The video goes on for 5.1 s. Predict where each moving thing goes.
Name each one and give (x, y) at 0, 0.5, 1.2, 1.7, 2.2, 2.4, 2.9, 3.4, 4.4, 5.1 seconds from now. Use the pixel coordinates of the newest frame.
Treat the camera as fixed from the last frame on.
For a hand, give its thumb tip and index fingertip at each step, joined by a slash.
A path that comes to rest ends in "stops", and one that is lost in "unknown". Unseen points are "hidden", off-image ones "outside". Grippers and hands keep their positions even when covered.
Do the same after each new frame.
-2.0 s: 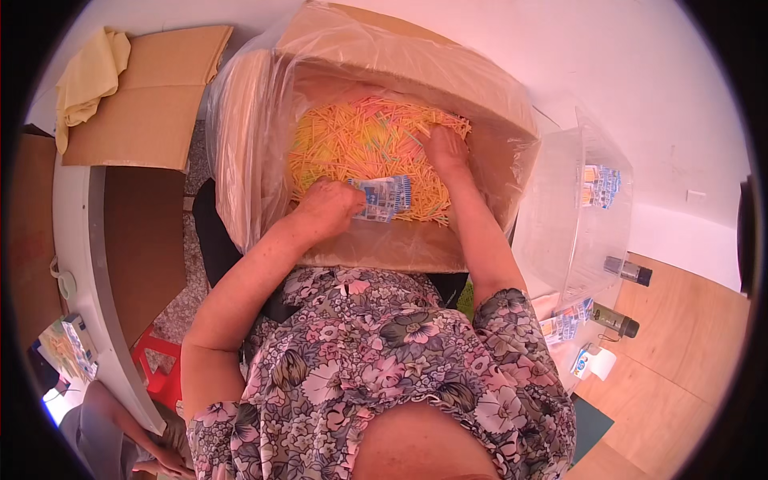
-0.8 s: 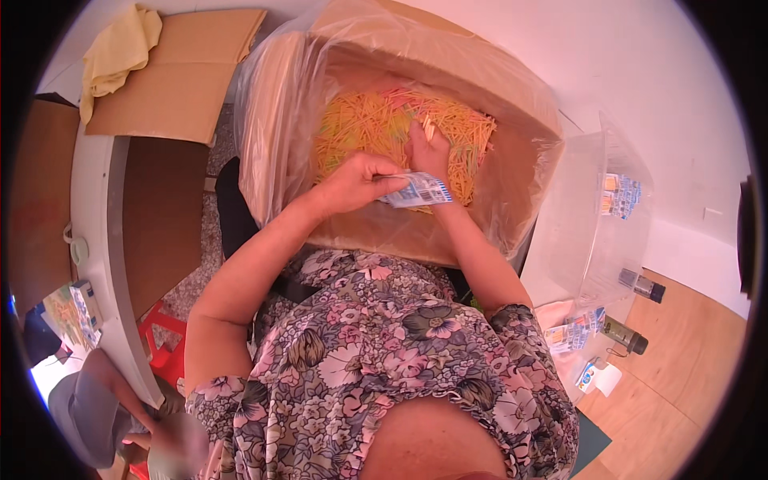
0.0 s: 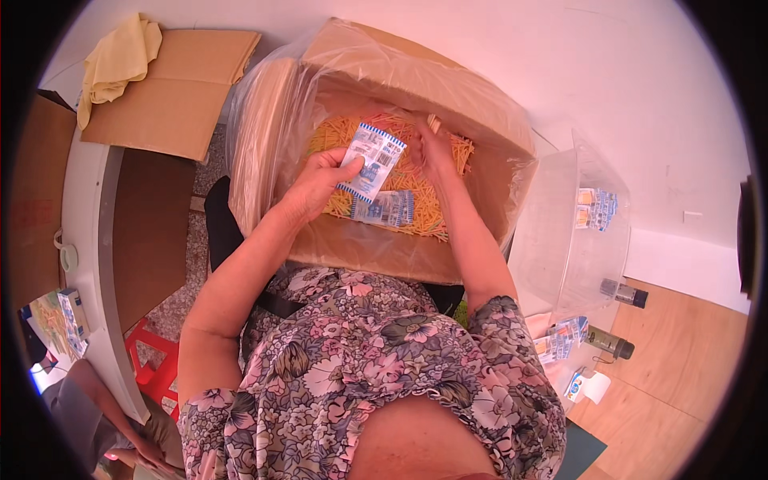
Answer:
blue and white plastic packet: (371, 161) (384, 203) (387, 186) (397, 200) (410, 215) (413, 204) (442, 192) (558, 344) hidden hidden
bunch of yellow sticks: (433, 124) (438, 144) (446, 183) (474, 204) (451, 196) (448, 190) hidden hidden hidden hidden
left hand: (361, 160)/(372, 159) (375, 192)/(381, 194) (377, 186)/(385, 184) (397, 196)/(399, 193) (410, 219)/(413, 210) (409, 211)/(412, 206) (432, 195)/(434, 191) (357, 203)/(376, 187) (375, 222)/(365, 221) (379, 215)/(370, 214)
right hand: (415, 119)/(418, 133) (414, 116)/(414, 129) (436, 158)/(434, 177) (461, 177)/(455, 193) (431, 173)/(438, 194) (423, 181)/(429, 195) (462, 204)/(465, 189) (568, 346)/(575, 342) (423, 160)/(421, 156) (404, 138)/(404, 142)

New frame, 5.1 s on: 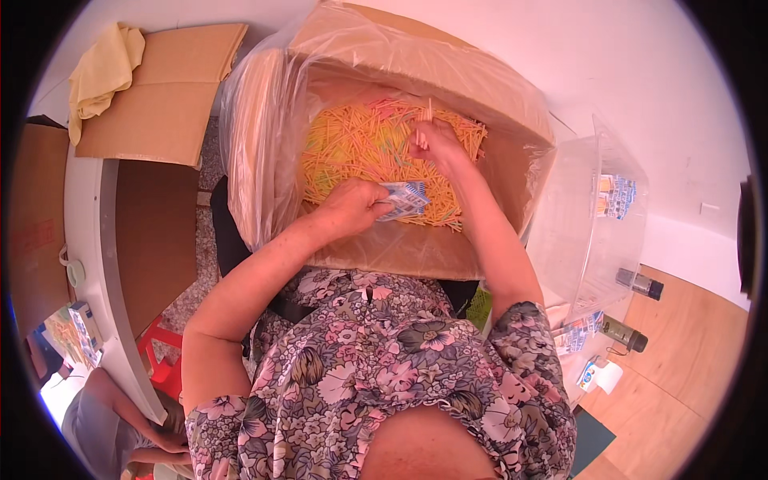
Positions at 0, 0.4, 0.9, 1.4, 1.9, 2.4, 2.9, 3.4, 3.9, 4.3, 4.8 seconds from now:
blue and white plastic packet: (402, 200) (402, 198) (402, 195) (442, 208) (448, 215) (439, 210) (452, 201) (569, 346) (565, 353) (565, 353) hidden
blue and white plastic packet: hidden hidden hidden hidden hidden hidden hidden (403, 195) (397, 190) (427, 207) (384, 193)
bunch of yellow sticks: (424, 127) (423, 126) (421, 123) (437, 168) (497, 184) (483, 210) (452, 206) hidden hidden hidden hidden
right hand: (412, 123)/(413, 128) (406, 123)/(405, 127) (415, 98)/(413, 108) (452, 143)/(427, 145) (473, 172)/(473, 176) (475, 178)/(480, 192) (481, 190)/(488, 182) (579, 350)/(589, 340) (593, 343)/(602, 341) (450, 219)/(454, 201) (342, 119)/(345, 117)

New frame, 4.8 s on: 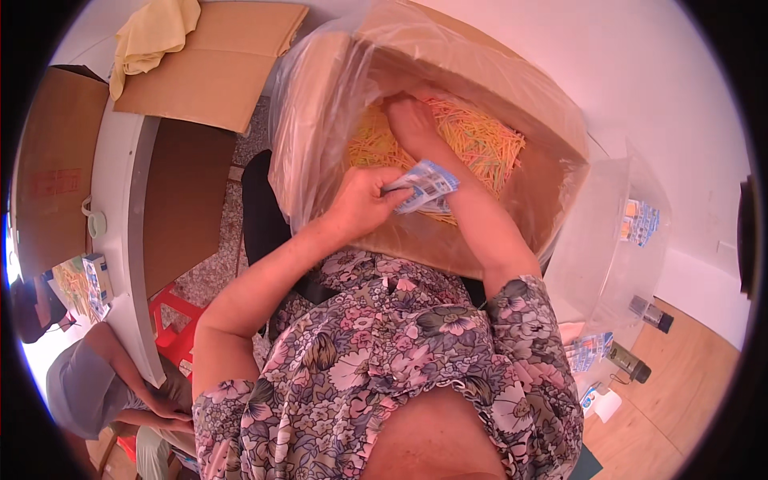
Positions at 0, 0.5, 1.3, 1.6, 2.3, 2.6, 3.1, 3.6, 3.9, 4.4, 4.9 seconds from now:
blue and white plastic packet: (424, 186) (400, 165) (415, 188) (415, 185) (444, 200) (460, 220) (448, 174) (450, 183) (451, 193) (454, 193) (452, 182)
bunch of yellow sticks: hidden hidden (425, 107) (435, 125) (460, 163) (469, 172) (464, 233) (500, 214) (504, 224) (484, 230) (490, 223)
left hand: (407, 196)/(406, 192) (399, 175)/(402, 162) (407, 197)/(416, 187) (408, 196)/(417, 186) (443, 208)/(447, 197) (449, 221)/(451, 212) (437, 186)/(443, 186) (444, 183)/(446, 173) (434, 182)/(438, 174) (444, 195)/(447, 194) (443, 188)/(445, 188)
right hand: (387, 111)/(390, 109) (364, 84)/(358, 77) (420, 86)/(413, 90) (432, 97)/(417, 108) (434, 161)/(441, 169) (445, 167)/(451, 173) (461, 205)/(467, 202) (487, 200)/(493, 211) (497, 206)/(502, 217) (473, 209)/(475, 214) (476, 206)/(484, 215)

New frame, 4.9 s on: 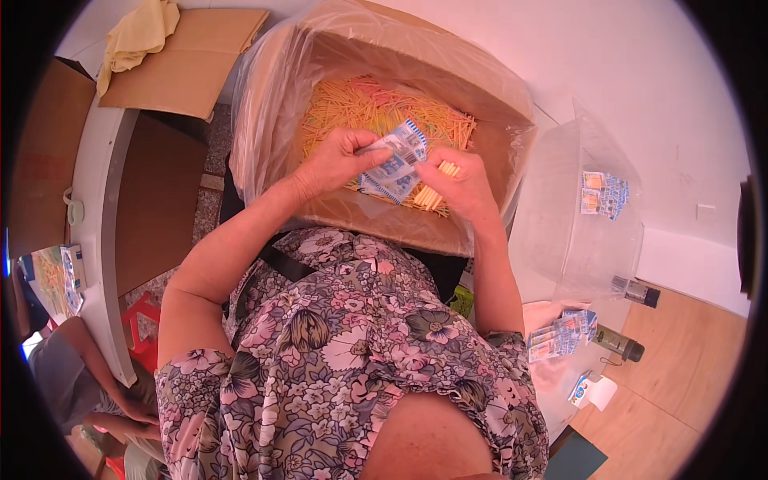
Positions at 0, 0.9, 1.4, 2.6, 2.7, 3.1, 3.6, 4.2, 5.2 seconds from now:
blue and white plastic packet: (396, 151) (388, 162) (385, 162) (400, 167) (401, 168) (410, 168) (415, 173) (428, 160) (430, 175)
bunch of yellow sticks: (436, 187) (437, 190) (416, 203) (429, 147) (432, 149) (437, 152) (441, 163) (467, 159) (461, 162)
left hand: (388, 159)/(391, 160) (373, 160)/(380, 157) (375, 161)/(381, 155) (388, 165)/(392, 156) (389, 167)/(394, 158) (398, 165)/(402, 164) (412, 166)/(419, 168) (414, 155)/(422, 159) (417, 166)/(422, 172)
right hand: (420, 171)/(429, 180) (415, 176)/(429, 181) (394, 191)/(407, 197) (414, 120)/(426, 135) (416, 121)/(427, 136) (425, 125)/(436, 140) (436, 142)/(442, 148) (487, 119)/(473, 128) (515, 125)/(449, 107)

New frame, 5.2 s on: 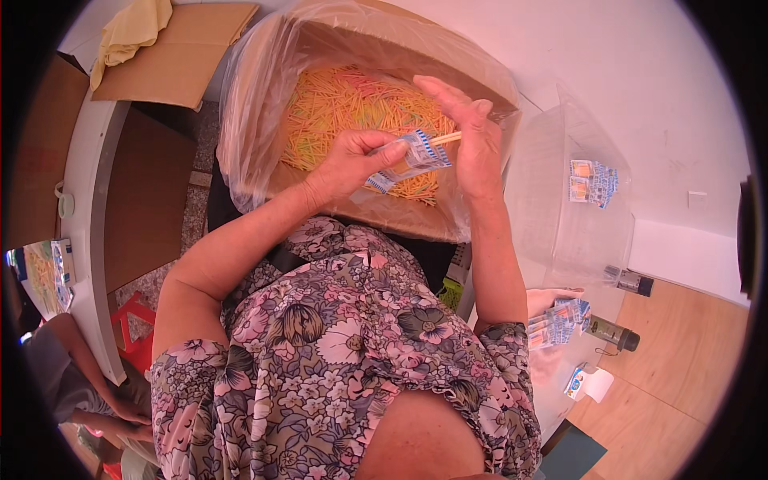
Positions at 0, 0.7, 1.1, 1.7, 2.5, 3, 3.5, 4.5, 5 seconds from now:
blue and white plastic packet: (414, 155) (414, 159) (411, 166) (462, 248) (570, 314) (570, 314) hidden hidden hidden
blue and white plastic packet: hidden hidden hidden (408, 170) (396, 153) (388, 172) (344, 160) (350, 151) (359, 148)
bunch of yellow sticks: (444, 139) (466, 145) (436, 151) (445, 250) hidden hidden hidden hidden hidden
bunch of yellow sticks: hidden hidden hidden hidden hidden hidden hidden (358, 79) (355, 106)
left hand: (401, 148)/(407, 156) (400, 147)/(409, 158) (401, 155)/(408, 167) (401, 147)/(406, 158) (383, 161)/(385, 144) (383, 165)/(380, 163) (334, 157)/(331, 161) (334, 148)/(336, 153) (348, 141)/(355, 136)
right hand: (495, 100)/(431, 87) (520, 121)/(457, 85) (472, 117)/(415, 93) (467, 245)/(468, 224) (522, 306)/(532, 296) (399, 157)/(407, 162) (313, 68)/(313, 59) (348, 70)/(348, 74) (353, 79)/(344, 93)

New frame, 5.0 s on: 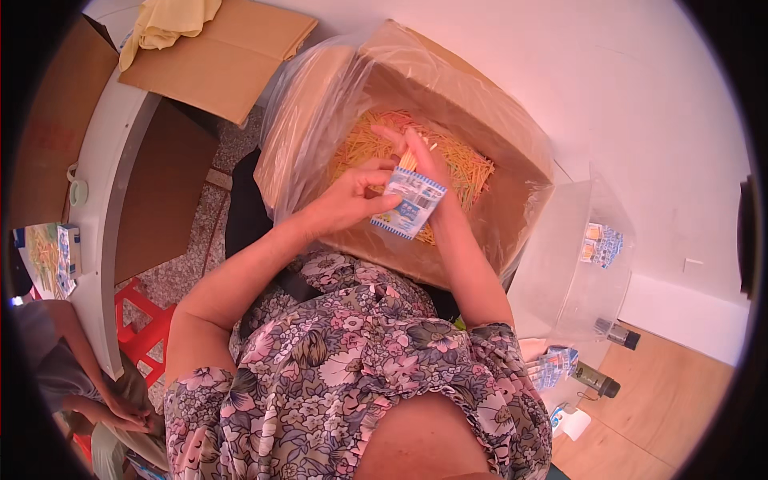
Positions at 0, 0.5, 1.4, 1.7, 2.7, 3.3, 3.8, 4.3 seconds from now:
blue and white plastic packet: (408, 203) (426, 226) (424, 209) (429, 224) (439, 218) (451, 203) (526, 389) (510, 383)
bunch of yellow sticks: (409, 158) (432, 182) (470, 239) (467, 215) (461, 217) (511, 339) (526, 390) (509, 381)
left hand: (400, 196)/(406, 191) (414, 215)/(413, 212) (419, 211)/(421, 204) (419, 227)/(428, 218) (433, 211)/(437, 210) (435, 201)/(438, 200) (464, 274)/(469, 271) (521, 342)/(536, 352)
right hand: (412, 131)/(400, 142) (413, 175)/(418, 178) (460, 216)/(461, 223) (463, 188)/(465, 197) (453, 196)/(455, 196) (467, 222)/(475, 210) (535, 391)/(537, 390) (517, 386)/(532, 390)

